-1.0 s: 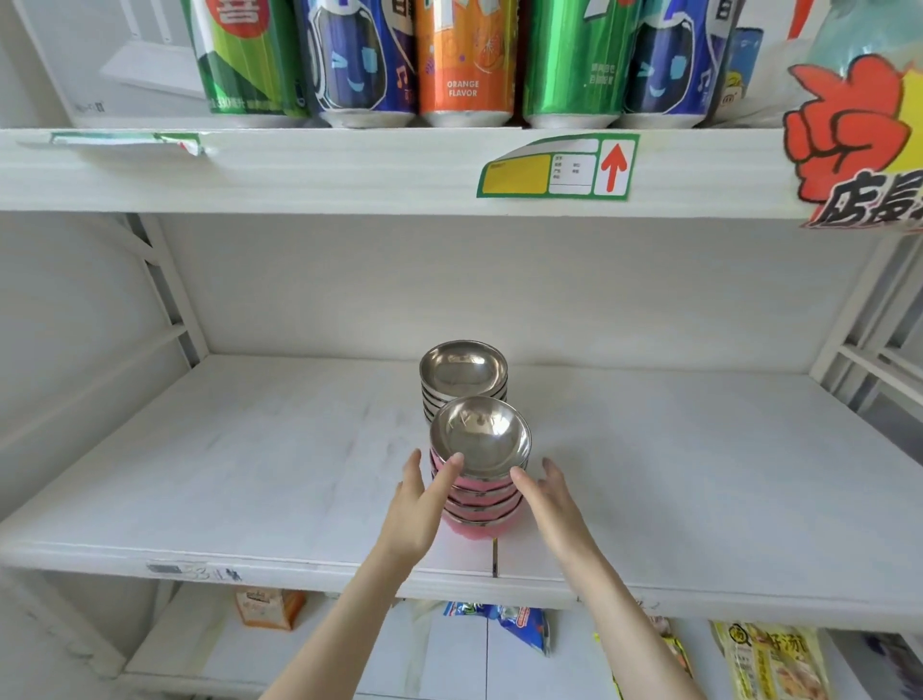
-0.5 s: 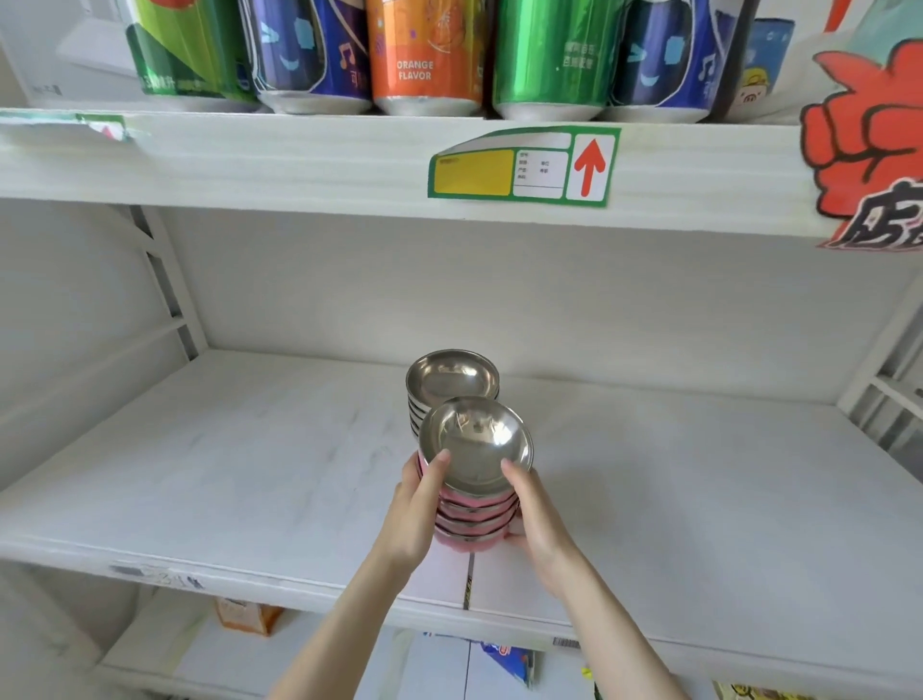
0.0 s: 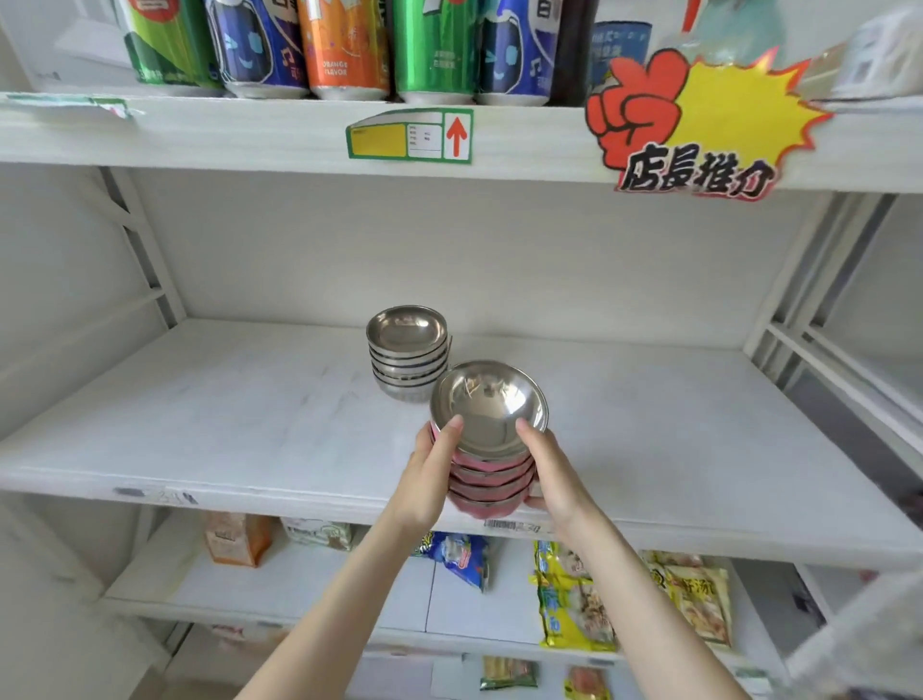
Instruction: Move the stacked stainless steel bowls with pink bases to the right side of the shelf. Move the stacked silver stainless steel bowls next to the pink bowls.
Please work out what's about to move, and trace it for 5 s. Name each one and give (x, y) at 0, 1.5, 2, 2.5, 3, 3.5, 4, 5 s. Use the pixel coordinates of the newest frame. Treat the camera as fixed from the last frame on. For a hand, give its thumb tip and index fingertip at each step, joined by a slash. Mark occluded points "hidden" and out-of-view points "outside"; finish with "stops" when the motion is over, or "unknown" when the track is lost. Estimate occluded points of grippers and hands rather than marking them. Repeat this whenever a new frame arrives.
stack of pink steel bowls: (489, 439) (835, 444) (827, 441) stops
left hand: (455, 415)/(455, 413) (861, 410)/(817, 415) (872, 415)/(778, 400) (748, 456)/(691, 414) (568, 448)/(528, 406) (432, 382)/(408, 349) (375, 331)/(359, 310) (382, 325)/(392, 343)
right hand: (515, 418)/(501, 421) (887, 423)/(863, 426) (902, 419)/(884, 414) (868, 452)/(878, 407) (646, 450)/(668, 401) (491, 383)/(520, 345) (417, 330)/(450, 320) (429, 332)/(430, 347)

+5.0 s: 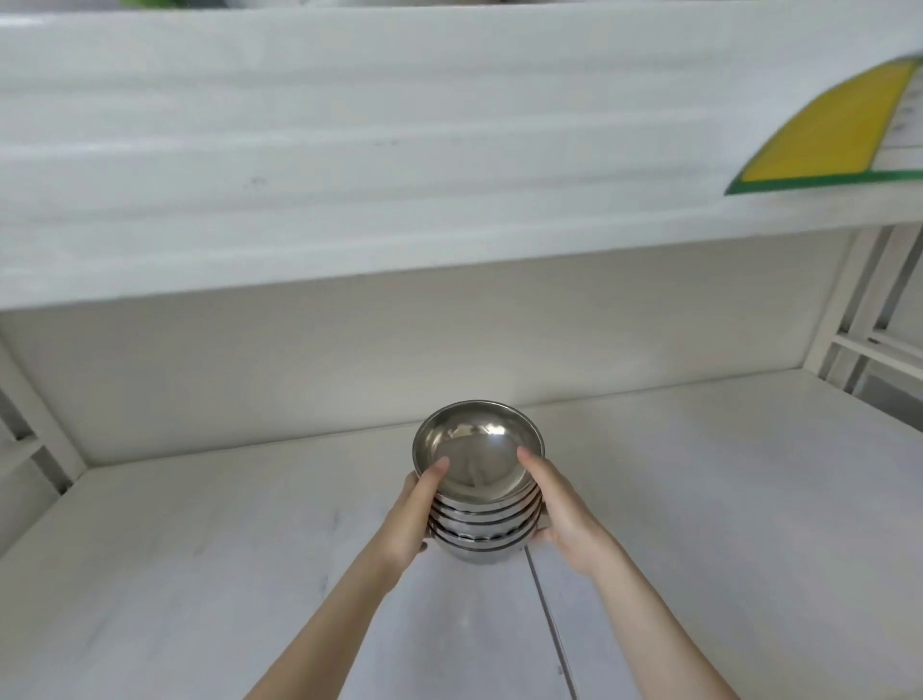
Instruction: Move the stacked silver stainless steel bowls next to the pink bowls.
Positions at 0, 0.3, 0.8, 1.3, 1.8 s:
stack of silver steel bowls: (480, 481) (528, 480) (710, 477) (922, 518) outside
left hand: (446, 455)/(445, 466) (498, 459)/(484, 462) (713, 458)/(649, 463) outside/(829, 481) outside/(895, 492)
right hand: (514, 447)/(503, 461) (566, 444)/(546, 458) (755, 431)/(707, 448) outside/(912, 485) outside

